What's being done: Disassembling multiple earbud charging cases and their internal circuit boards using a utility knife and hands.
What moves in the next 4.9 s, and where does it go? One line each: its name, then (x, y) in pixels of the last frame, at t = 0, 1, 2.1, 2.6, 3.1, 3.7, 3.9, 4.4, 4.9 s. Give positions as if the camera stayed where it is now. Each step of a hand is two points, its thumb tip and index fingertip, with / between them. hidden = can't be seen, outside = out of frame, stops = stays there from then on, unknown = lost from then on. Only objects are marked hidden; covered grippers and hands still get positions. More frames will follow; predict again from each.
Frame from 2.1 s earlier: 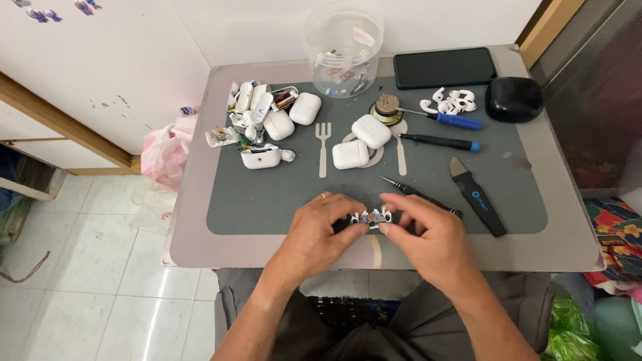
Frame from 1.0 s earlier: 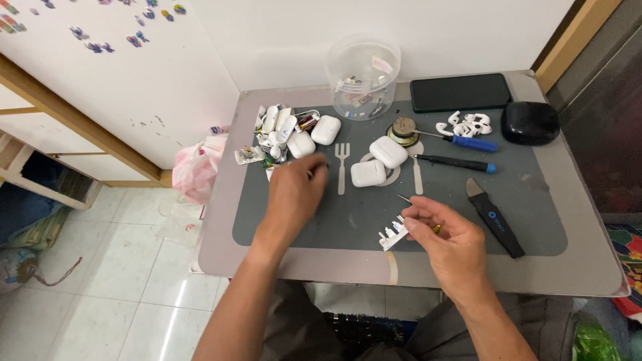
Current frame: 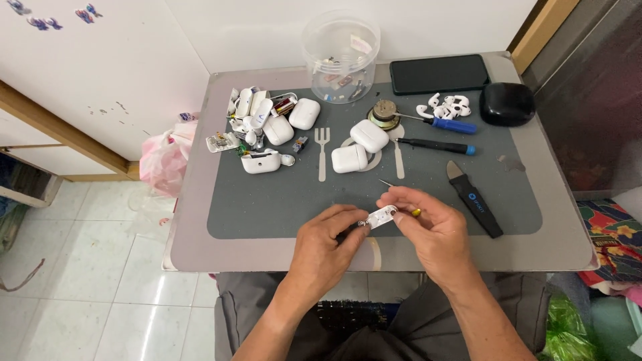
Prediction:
black pry knife: (475, 200) (475, 200) (475, 200) (475, 200) (475, 200) (475, 200) (475, 200) (474, 194) (425, 236)
white earbud charging case shell: (369, 135) (369, 135) (378, 138) (386, 224) (377, 219) (372, 218) (382, 225) (386, 224) (337, 217)
white plastic inner frame: (380, 217) (276, 149) hidden hidden hidden hidden hidden hidden hidden
white charging case lid: hidden hidden hidden hidden hidden (368, 200) (382, 209) (385, 210) (352, 214)
left hand: (366, 226)/(370, 216) (273, 163)/(272, 155) (383, 151)/(371, 130) (385, 244)/(389, 192) (365, 221)/(365, 196) (348, 207)/(358, 199) (363, 215)/(370, 203) (371, 218)/(374, 196) (344, 190)/(334, 197)
right hand: (395, 213)/(385, 194) (404, 210)/(392, 198) (398, 216)/(381, 210) (393, 214)/(390, 193) (391, 226)/(395, 192) (397, 224)/(404, 195) (463, 220)/(474, 195) (477, 213)/(483, 178) (415, 245)/(412, 222)

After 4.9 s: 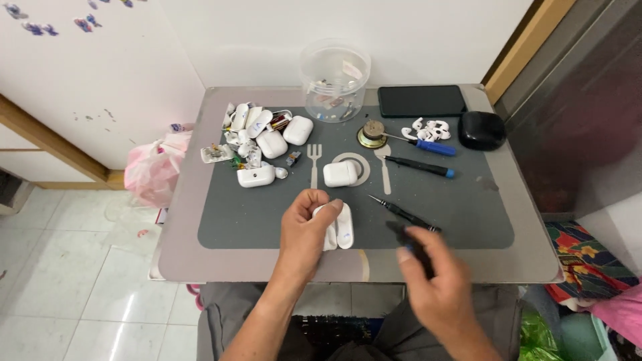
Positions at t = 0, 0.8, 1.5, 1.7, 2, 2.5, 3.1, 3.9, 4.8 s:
black pry knife: (412, 248) (363, 258) (369, 252) (367, 245) (367, 232) (406, 223) (392, 219) (351, 259) (334, 255)
white earbud charging case shell: (330, 228) (328, 232) (349, 226) (352, 224) (341, 227) (319, 232) (342, 230) (307, 234) (316, 222)
white charging case lid: (344, 226) (345, 224) (356, 220) (357, 219) (359, 209) (389, 217) (371, 252) (340, 202) (340, 202)
left hand: (337, 203)/(328, 208) (312, 200)/(330, 207) (348, 198)/(341, 225) (346, 194)/(340, 219) (338, 195)/(339, 209) (312, 188)/(328, 210) (362, 226)/(363, 222) (289, 193)/(313, 196) (304, 201)/(318, 195)
right hand: (403, 256)/(400, 234) (362, 265)/(358, 275) (368, 260)/(371, 244) (367, 251)/(370, 239) (370, 242)/(373, 230) (402, 234)/(408, 215) (393, 228)/(391, 216) (351, 268)/(348, 270) (336, 268)/(340, 255)

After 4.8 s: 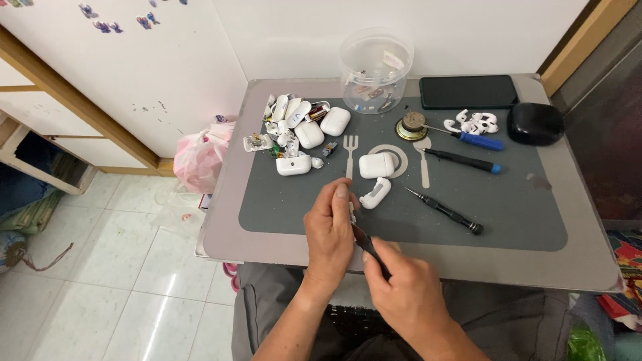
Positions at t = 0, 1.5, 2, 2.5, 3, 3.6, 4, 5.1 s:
black pry knife: (367, 246) (520, 212) (499, 209) (519, 235) (486, 238) (492, 241) (478, 257) (465, 248)
white earbud charging case shell: (351, 212) (299, 124) (298, 137) stops
white charging case lid: (375, 194) (375, 194) (375, 190) (416, 219) (438, 236) (446, 248) (438, 247) hidden
white earbud tray insert: hidden hidden hidden hidden (435, 238) (435, 232) (432, 233) (262, 170)
left hand: (340, 190)/(354, 186) (309, 123)/(304, 141) (376, 201)/(363, 192) (414, 233)/(407, 222) (447, 250)/(459, 238) (432, 246)/(435, 243) (426, 243)/(424, 251) (267, 171)/(262, 185)
right hand: (369, 258)/(373, 245) (507, 219)/(519, 208) (489, 216)/(505, 198) (475, 233)/(479, 214) (440, 245)/(437, 234) (441, 250)/(441, 253) (442, 250)/(434, 238) (437, 243)/(426, 233)

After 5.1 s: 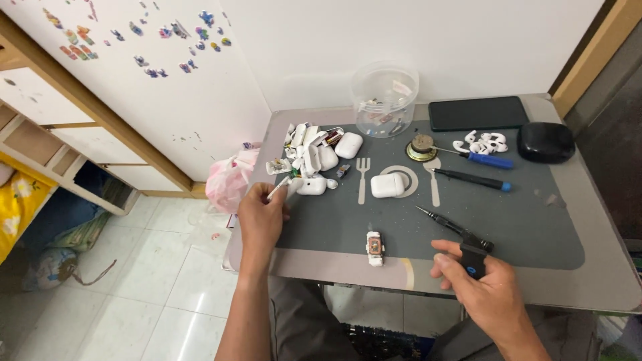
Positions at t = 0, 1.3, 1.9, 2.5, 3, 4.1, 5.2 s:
black pry knife: (472, 262) (504, 259) (502, 259) (466, 271) (448, 280) (470, 302) (511, 228)
white charging case lid: hidden (444, 257) (444, 257) (422, 253) (425, 257) (442, 251) (437, 238)
white earbud tray insert: (278, 188) (283, 173) stops
left hand: (283, 189)/(279, 201) (437, 271)/(438, 254) (449, 270)/(456, 244) (413, 217)/(432, 235) (416, 223)/(443, 231) (445, 209)/(459, 234) (399, 197)/(398, 189)
right hand: (444, 257)/(434, 247) (467, 254)/(453, 244) (465, 253)/(460, 242) (453, 276)/(446, 284) (435, 283)/(474, 311) (452, 263)/(438, 289) (497, 229)/(488, 236)

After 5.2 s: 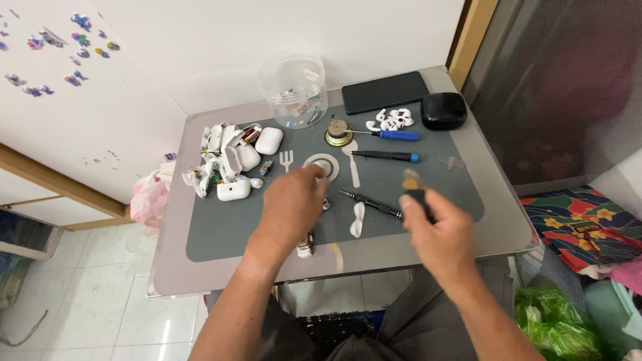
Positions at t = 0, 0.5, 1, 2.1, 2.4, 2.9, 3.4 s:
black pry knife: (418, 198) (454, 188) stops
left hand: (323, 186)/(321, 178) (355, 233)/(364, 224) (351, 226)/(358, 223) (345, 240)/(359, 233) (343, 256)/(362, 244) (336, 255)/(357, 241) (233, 161)/(238, 153)
right hand: (406, 201)/(401, 209) (445, 184)/(437, 179) (441, 189)/(434, 185) (442, 191)/(437, 183) (444, 192)/(439, 185) (442, 191)/(436, 184) (442, 191)/(434, 192)

